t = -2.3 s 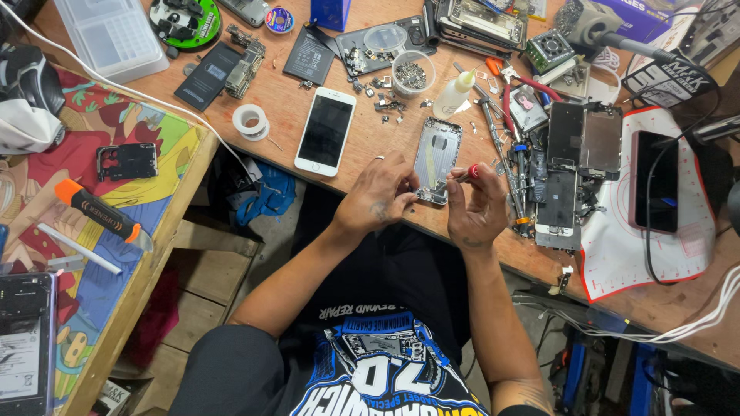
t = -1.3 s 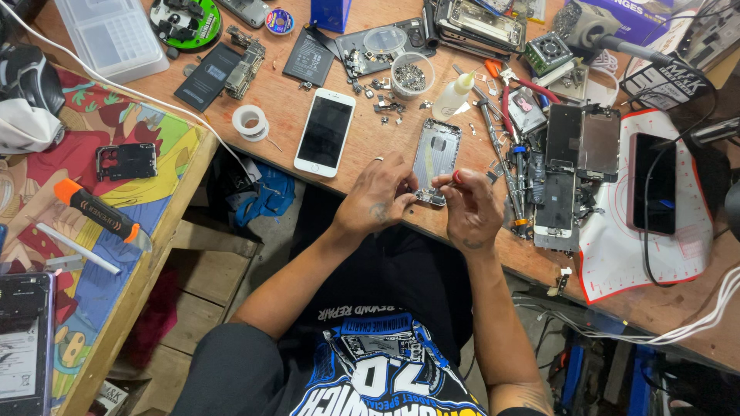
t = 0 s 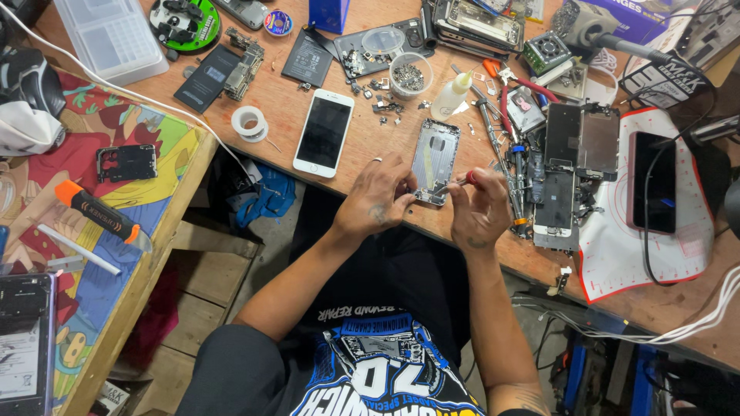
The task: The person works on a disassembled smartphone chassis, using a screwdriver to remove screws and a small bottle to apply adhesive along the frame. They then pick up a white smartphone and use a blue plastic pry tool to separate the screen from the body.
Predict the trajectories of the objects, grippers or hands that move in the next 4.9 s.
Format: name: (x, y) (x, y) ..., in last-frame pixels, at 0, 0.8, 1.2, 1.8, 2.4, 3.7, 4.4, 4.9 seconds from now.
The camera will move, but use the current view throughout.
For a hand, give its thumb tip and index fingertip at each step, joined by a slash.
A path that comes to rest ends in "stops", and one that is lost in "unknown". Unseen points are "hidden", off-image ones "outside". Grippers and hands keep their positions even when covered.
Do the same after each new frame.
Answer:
red-capped precision screwdriver: (459, 181) (461, 176) (466, 178) (480, 178) stops
left hand: (411, 197)/(410, 189) (413, 198)/(410, 190) (414, 202)/(413, 188) (433, 198)/(424, 196) (430, 194)/(425, 188) (434, 199)/(428, 192) (411, 81)/(414, 76) (417, 168)/(414, 152)
right hand: (448, 187)/(474, 168) (446, 187)/(478, 164) (454, 186)/(487, 165) (466, 184)/(507, 165) (465, 184)/(504, 166) (465, 186)/(503, 169) (471, 184)/(513, 167) (466, 183)/(507, 164)

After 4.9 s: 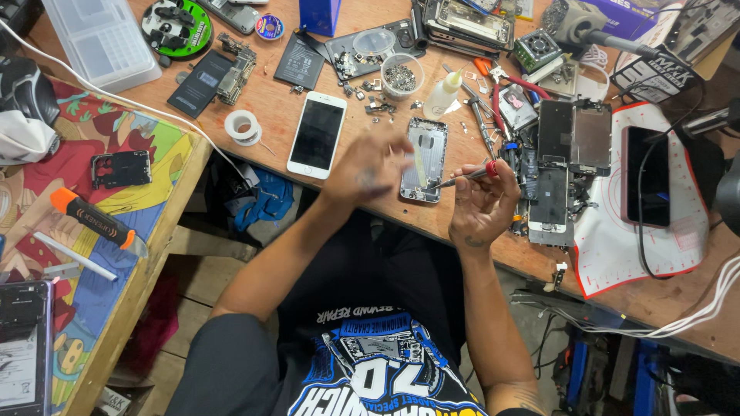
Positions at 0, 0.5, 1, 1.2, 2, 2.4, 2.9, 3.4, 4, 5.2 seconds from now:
red-capped precision screwdriver: (471, 174) (468, 174) (460, 174) (459, 175) (434, 190) (433, 184) (436, 186) (438, 178) (438, 181) (444, 175)
left hand: (410, 166)/(407, 150) (413, 204)/(408, 192) (412, 203)/(408, 188) (411, 205)/(407, 188) (406, 202)/(402, 190) (405, 201)/(401, 189) (407, 200)/(402, 190) stops
right hand: (459, 180)/(499, 161) (456, 180)/(496, 159) (448, 183)/(481, 160) (446, 184)/(478, 162) (421, 196)/(444, 180) (429, 195)/(440, 173) (426, 191)/(451, 173) (434, 190)/(452, 168) (427, 193)/(450, 169) (428, 189)/(459, 163)

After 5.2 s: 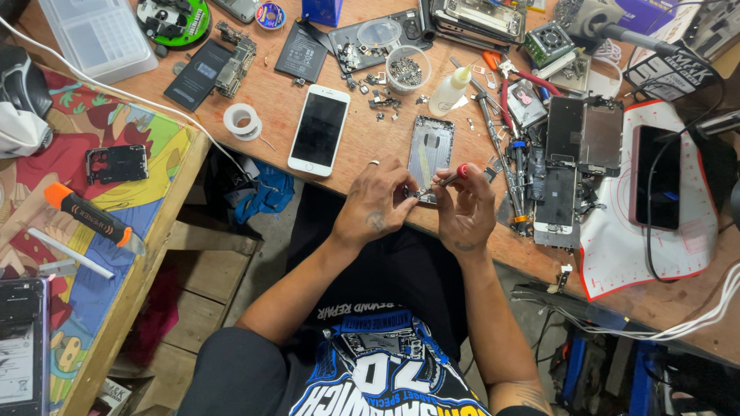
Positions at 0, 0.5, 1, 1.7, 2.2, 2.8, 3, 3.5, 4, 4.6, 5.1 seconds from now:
red-capped precision screwdriver: (451, 177) (464, 179) (466, 181) (474, 175) (471, 174) (452, 176) (456, 178) (455, 179) (448, 183) (449, 186) (451, 180)
left hand: (417, 202)/(412, 192) (420, 205)/(415, 193) (419, 199)/(417, 196) (409, 72)/(411, 66) (422, 174)/(419, 159) (415, 202)/(411, 188) stops
right hand: (434, 191)/(467, 166) (445, 191)/(486, 166) (448, 192)/(490, 170) (456, 186)/(500, 162) (455, 183)/(497, 162) (438, 186)/(468, 165) (441, 187)/(471, 166) (440, 186)/(471, 166) (443, 191)/(457, 174) (435, 194)/(458, 174) (451, 186)/(462, 165)

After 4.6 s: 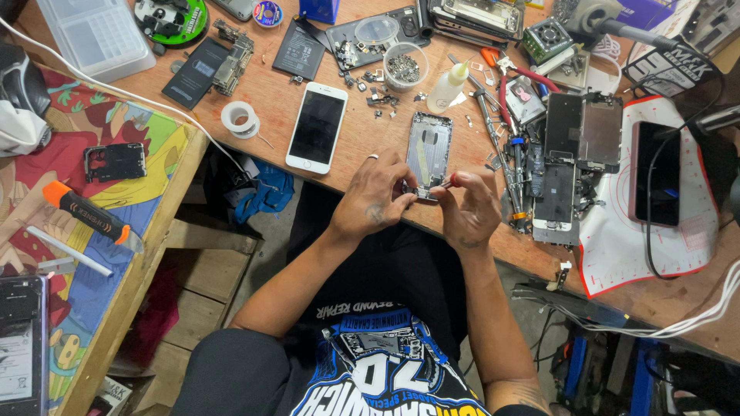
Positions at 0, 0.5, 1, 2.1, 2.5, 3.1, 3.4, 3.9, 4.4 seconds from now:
red-capped precision screwdriver: (449, 184) (451, 178) (456, 176) (466, 176) (470, 177) (480, 174) (480, 172) (480, 169) (473, 167)
left hand: (413, 198)/(410, 188) (416, 199)/(412, 187) (416, 200)/(411, 190) (418, 202)/(413, 187) (429, 201)/(425, 192) (409, 70)/(408, 66) (401, 67)/(410, 54) (421, 211)/(421, 188) (421, 203)/(424, 190)
right hand: (434, 192)/(457, 172) (451, 184)/(462, 163) (435, 187)/(468, 160) (455, 184)/(487, 161) (458, 185)/(499, 163) (465, 183)/(505, 161) (465, 183)/(509, 159) (469, 180)/(490, 156) (467, 178)/(476, 159)

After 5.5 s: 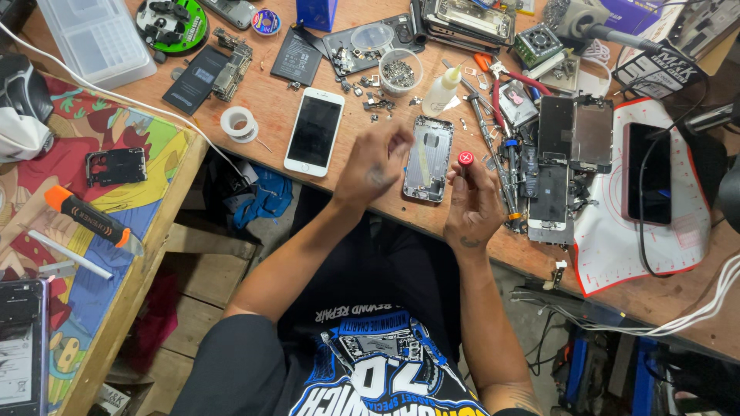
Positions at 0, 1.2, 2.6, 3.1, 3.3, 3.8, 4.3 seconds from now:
red-capped precision screwdriver: (465, 165) (504, 179) (486, 180) (473, 185) (470, 186) (465, 187) (449, 190)
left hand: (407, 143)/(411, 139) (425, 188)/(421, 171) (409, 199)/(407, 185) stops
right hand: (459, 177)/(469, 158) (489, 181)/(521, 160) (474, 178)/(489, 168) (456, 186)/(473, 177) (453, 187)/(470, 179) (444, 189)/(482, 172) (433, 191)/(455, 169)

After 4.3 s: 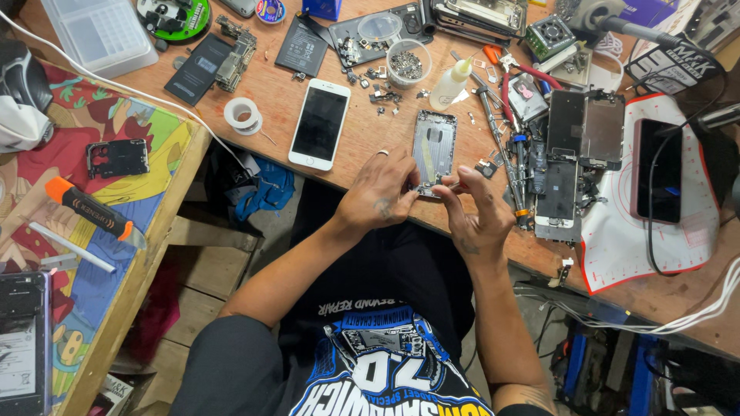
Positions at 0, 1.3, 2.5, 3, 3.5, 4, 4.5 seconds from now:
red-capped precision screwdriver: (456, 187) (463, 184) (471, 173) (481, 177) (495, 178) (494, 178) (477, 177)
left hand: (413, 196)/(410, 183) (415, 197)/(413, 186) (415, 197)/(415, 184) (425, 204)/(422, 185) (422, 172)/(423, 175) (413, 68)/(417, 60) (426, 206)/(424, 178)
right hand: (438, 188)/(462, 166) (447, 189)/(475, 170) (462, 182)/(499, 155) (470, 184)/(513, 159) (483, 185)/(532, 164) (480, 185)/(526, 164) (464, 186)/(506, 163)

